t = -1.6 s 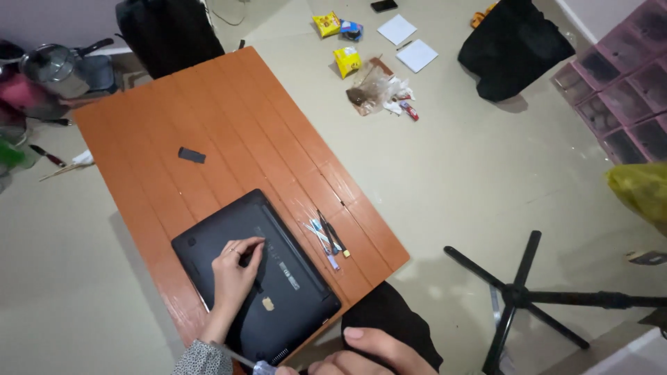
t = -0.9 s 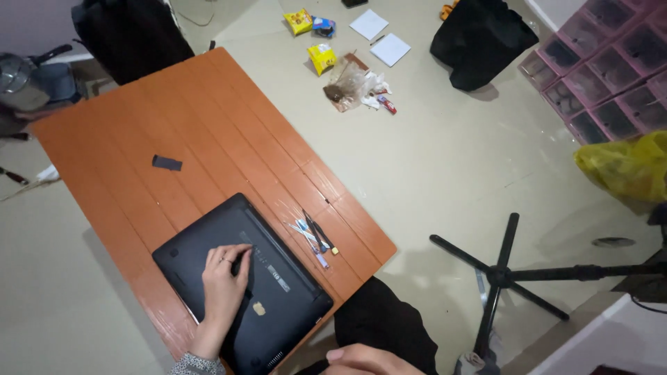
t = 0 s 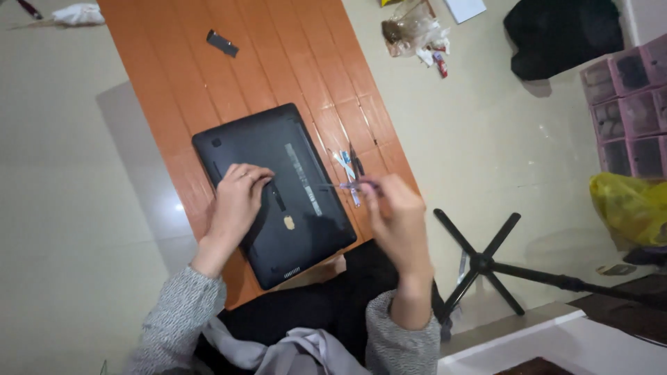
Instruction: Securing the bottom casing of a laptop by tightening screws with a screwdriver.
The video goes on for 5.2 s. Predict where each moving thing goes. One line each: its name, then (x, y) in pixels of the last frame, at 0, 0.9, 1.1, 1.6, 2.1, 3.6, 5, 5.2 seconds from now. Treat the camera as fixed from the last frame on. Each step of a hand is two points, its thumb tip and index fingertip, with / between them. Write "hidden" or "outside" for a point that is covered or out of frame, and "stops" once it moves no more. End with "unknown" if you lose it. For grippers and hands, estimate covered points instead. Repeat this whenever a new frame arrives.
black laptop: (274, 194) (274, 194) (274, 194) (274, 194) (274, 194) (253, 207) (249, 224) (246, 220)
purple-handled screwdriver: (351, 185) (313, 198) (304, 193) (294, 192) (293, 191) (312, 241) (316, 225) (318, 230)
left hand: (267, 178)/(274, 177) (262, 198)/(266, 197) (261, 199)/(267, 197) (255, 199)/(260, 194) (254, 200)/(264, 195) (232, 151)/(221, 132) (185, 224)/(162, 201) (186, 224)/(170, 202)
right hand: (363, 187)/(359, 181) (320, 202)/(319, 197) (314, 199)/(310, 191) (306, 193)/(300, 187) (304, 192)/(298, 186) (343, 223)/(327, 233) (322, 223)/(326, 215) (333, 222)/(335, 216)

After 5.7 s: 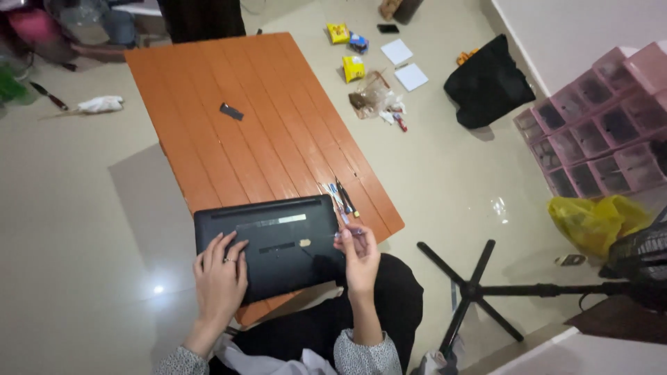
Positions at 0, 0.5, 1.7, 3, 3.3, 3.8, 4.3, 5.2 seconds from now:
black laptop: (271, 249) (268, 250) (283, 240) stops
purple-handled screwdriver: (338, 236) (323, 250) (349, 279) (313, 247) (313, 245) (306, 243) (298, 239) hidden
left hand: (242, 255)/(243, 241) (241, 253)/(243, 239) (233, 219)/(249, 210) (286, 257)/(292, 252) (286, 257)/(292, 251) (290, 257)/(294, 249) (293, 253)/(292, 253) (283, 253)/(290, 252)
right hand: (345, 232)/(347, 226) (325, 250)/(325, 245) (348, 286)/(355, 280) (321, 245)/(319, 242) (319, 245)/(316, 241) (300, 246)/(307, 247) (305, 243)/(300, 236) (303, 235)/(297, 237)

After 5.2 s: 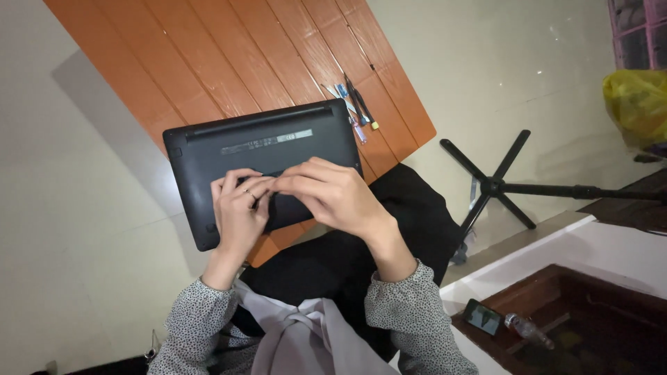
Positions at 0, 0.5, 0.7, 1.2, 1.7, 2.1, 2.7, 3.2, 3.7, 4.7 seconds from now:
purple-handled screwdriver: hidden hidden hidden hidden hidden (333, 202) (310, 183) (299, 182) (294, 190) (285, 205)
left hand: (269, 188)/(278, 188) (270, 192)/(271, 196) (257, 179)/(262, 171) (233, 145)/(234, 128) (235, 147)/(233, 133) (243, 155)/(243, 149) (243, 169)/(251, 149) (247, 168)/(255, 154) (272, 190)/(272, 180) (273, 201)/(278, 191)
right hand: (285, 183)/(276, 188) (266, 188)/(283, 187) (278, 182)/(284, 177) (247, 104)/(257, 92) (262, 113)/(272, 113) (320, 202)/(326, 199) (300, 183)/(300, 180) (291, 184)/(294, 184) (267, 178)/(289, 183) (264, 198)/(286, 198)

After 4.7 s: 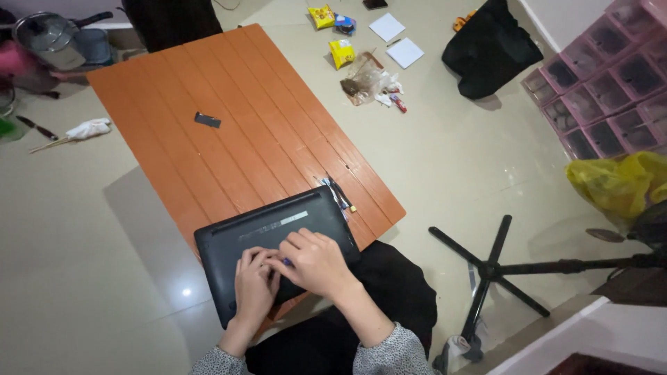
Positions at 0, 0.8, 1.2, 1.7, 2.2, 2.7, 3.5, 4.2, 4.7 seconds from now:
purple-handled screwdriver: (286, 261) (290, 257) (284, 258) (277, 264) (286, 259) (284, 265) (297, 247) (381, 192) (367, 203)
left hand: (278, 271)/(282, 262) (279, 270)/(284, 260) (284, 263)/(286, 260) (277, 271)/(283, 259) (283, 268)/(285, 258) (277, 265)/(282, 257) (279, 255)/(284, 253) (266, 261)/(288, 259) (265, 262)/(288, 255)
right hand: (270, 257)/(286, 256) (277, 253)/(298, 257) (290, 256)/(288, 259) (278, 268)/(276, 250) (279, 257)/(296, 257) (290, 271)/(280, 264) (284, 248)/(292, 244) (388, 192)/(391, 194) (371, 214)/(373, 206)

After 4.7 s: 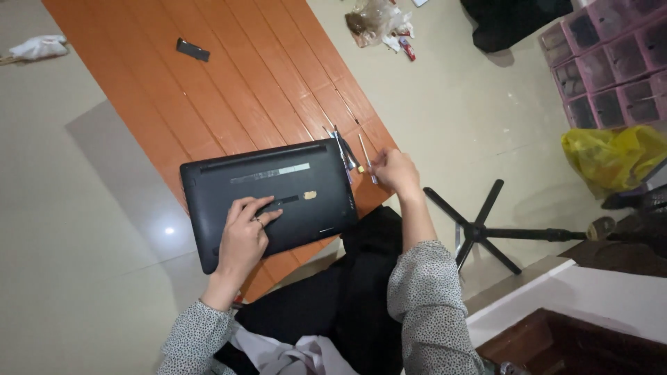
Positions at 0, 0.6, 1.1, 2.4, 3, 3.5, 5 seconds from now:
black screwdriver with blue band: (342, 145) (342, 145) hidden (302, 201) (295, 201) (284, 201) (298, 195)
left hand: (256, 220)/(282, 215) (252, 222)/(277, 217) (253, 220)/(274, 218) (256, 204)/(268, 191) (260, 205)/(273, 196) (264, 206)/(280, 200) (279, 205)/(283, 204)
right hand: (372, 176)/(375, 167) (345, 160)/(348, 157) (342, 163)/(345, 158) (314, 192)/(308, 190) (305, 193)/(302, 196) (300, 195)/(302, 197) (282, 200)/(292, 191)

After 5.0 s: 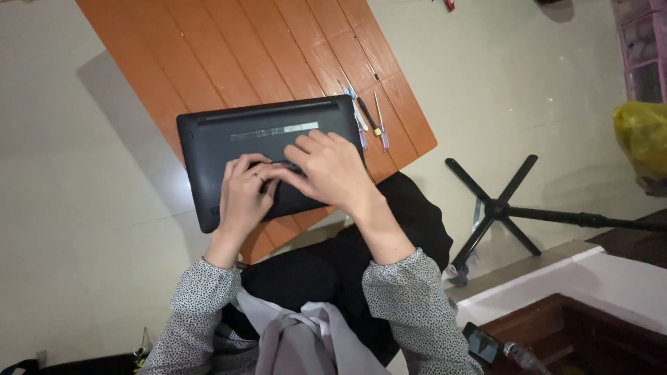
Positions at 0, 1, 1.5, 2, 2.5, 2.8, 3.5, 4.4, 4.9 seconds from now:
black screwdriver with blue band: (289, 167) (289, 171) (289, 172) (289, 172) (286, 173) (297, 164) (294, 168) (373, 95) (369, 89)
left hand: (279, 175)/(283, 174) (279, 175)/(280, 172) (259, 173)/(279, 157) (254, 173)/(273, 157) (251, 171)/(268, 157) (249, 172)/(265, 156) (237, 167)/(235, 147) (231, 168)/(229, 150) (230, 168)/(235, 151)
right hand: (277, 171)/(290, 161) (279, 176)/(282, 161) (283, 168)/(286, 161) (271, 174)/(289, 157) (281, 177)/(300, 178) (288, 170)/(290, 165) (302, 176)/(301, 172) (377, 107)/(371, 99) (394, 122)/(388, 108)

